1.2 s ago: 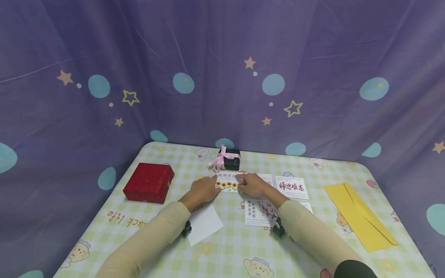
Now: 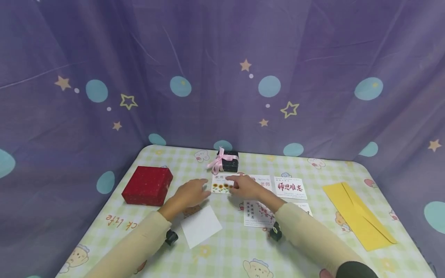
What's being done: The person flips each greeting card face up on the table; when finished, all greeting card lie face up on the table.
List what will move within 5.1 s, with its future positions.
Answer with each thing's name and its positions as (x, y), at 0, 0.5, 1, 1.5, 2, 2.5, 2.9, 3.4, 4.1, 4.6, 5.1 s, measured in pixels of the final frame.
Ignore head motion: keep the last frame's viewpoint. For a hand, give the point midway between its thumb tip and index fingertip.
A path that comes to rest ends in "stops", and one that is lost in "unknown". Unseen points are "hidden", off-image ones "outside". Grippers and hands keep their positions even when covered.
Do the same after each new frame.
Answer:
white greeting card with red calligraphy: (201, 225) (201, 225) (202, 226) (202, 226) (202, 226) (202, 225) (198, 214) (195, 199) (208, 195) (215, 200) (223, 205)
left hand: (204, 187) (190, 213) (187, 226) (186, 229) (186, 228) (186, 226) (184, 211) (187, 203) (189, 202) (194, 204) (204, 209)
right hand: (222, 184) (207, 204) (204, 212) (205, 212) (205, 212) (204, 210) (206, 208) (206, 194) (215, 190) (222, 195) (228, 201)

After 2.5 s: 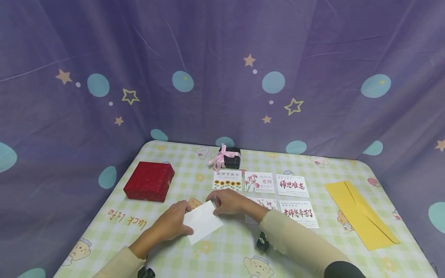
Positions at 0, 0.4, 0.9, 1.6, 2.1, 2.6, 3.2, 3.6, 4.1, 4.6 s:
white greeting card with red calligraphy: (203, 222) (199, 211) (197, 196) (210, 192) (216, 197) (224, 202) stops
left hand: (187, 223) (186, 207) (188, 200) (190, 199) (195, 201) (206, 206) (206, 210) stops
right hand: (205, 207) (207, 205) (208, 191) (217, 187) (224, 192) (229, 199) (227, 205) stops

